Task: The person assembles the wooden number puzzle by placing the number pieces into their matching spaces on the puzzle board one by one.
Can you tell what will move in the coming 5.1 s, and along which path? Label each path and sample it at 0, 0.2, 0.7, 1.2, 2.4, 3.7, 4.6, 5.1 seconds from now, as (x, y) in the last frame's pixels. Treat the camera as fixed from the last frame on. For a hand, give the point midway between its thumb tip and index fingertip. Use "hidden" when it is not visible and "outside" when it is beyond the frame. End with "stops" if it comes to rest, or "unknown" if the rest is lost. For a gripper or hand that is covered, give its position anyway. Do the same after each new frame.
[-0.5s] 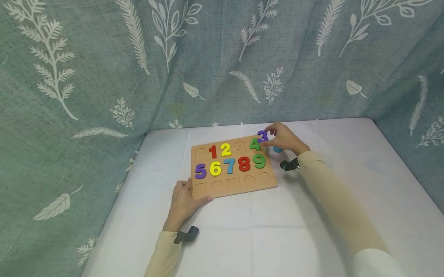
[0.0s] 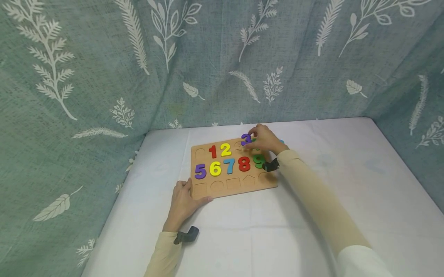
purple number 3 piece: (246, 139) (242, 141) (239, 146) stops
blue number 0 piece: (281, 143) (281, 143) (281, 143) (281, 143) (281, 143) (278, 146) (240, 134) (217, 140)
right hand: (238, 141) (234, 143) (231, 147) (231, 147) (231, 147) (271, 147) (232, 135) (209, 141)

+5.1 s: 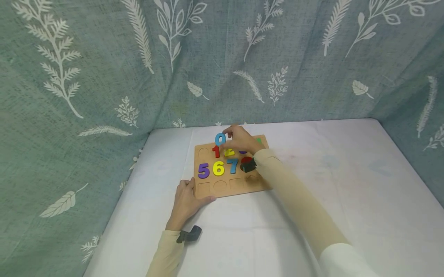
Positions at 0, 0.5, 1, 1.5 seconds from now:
blue number 0 piece: (221, 139) (207, 149) (206, 155) (203, 154)
right hand: (212, 141) (199, 150) (199, 158) (195, 156)

